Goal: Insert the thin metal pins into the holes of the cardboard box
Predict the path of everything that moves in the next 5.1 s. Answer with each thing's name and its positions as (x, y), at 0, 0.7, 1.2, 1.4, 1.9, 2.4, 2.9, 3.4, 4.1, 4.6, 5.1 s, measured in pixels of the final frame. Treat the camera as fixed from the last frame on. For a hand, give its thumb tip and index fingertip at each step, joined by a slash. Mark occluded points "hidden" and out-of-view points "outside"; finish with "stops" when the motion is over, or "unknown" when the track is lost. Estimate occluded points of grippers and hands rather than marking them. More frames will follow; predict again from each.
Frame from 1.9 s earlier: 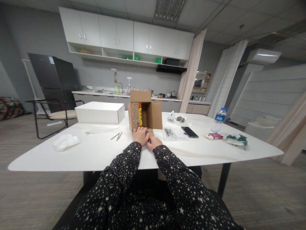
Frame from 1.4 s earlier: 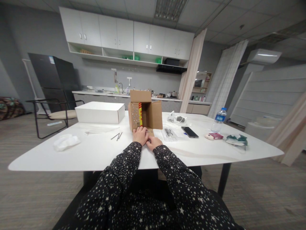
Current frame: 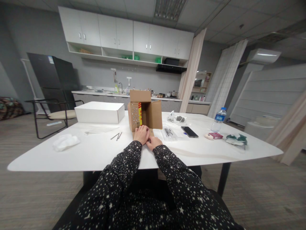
left hand: (149, 131)/(149, 131) (147, 131)/(148, 131) (148, 130)/(148, 130) (148, 131)/(148, 131) (147, 134)/(148, 133) (147, 135)/(148, 134) (147, 136)/(148, 135) (147, 137)/(146, 137) (146, 140)/(146, 140) stops

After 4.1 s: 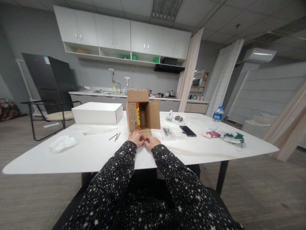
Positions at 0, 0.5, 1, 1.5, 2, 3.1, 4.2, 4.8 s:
left hand: (144, 141)/(143, 140) (145, 141)/(143, 141) (144, 140)/(143, 141) (143, 135)/(142, 135) (142, 132)/(142, 132) (143, 131)/(144, 131) (145, 134)/(145, 134) (145, 134)/(145, 135)

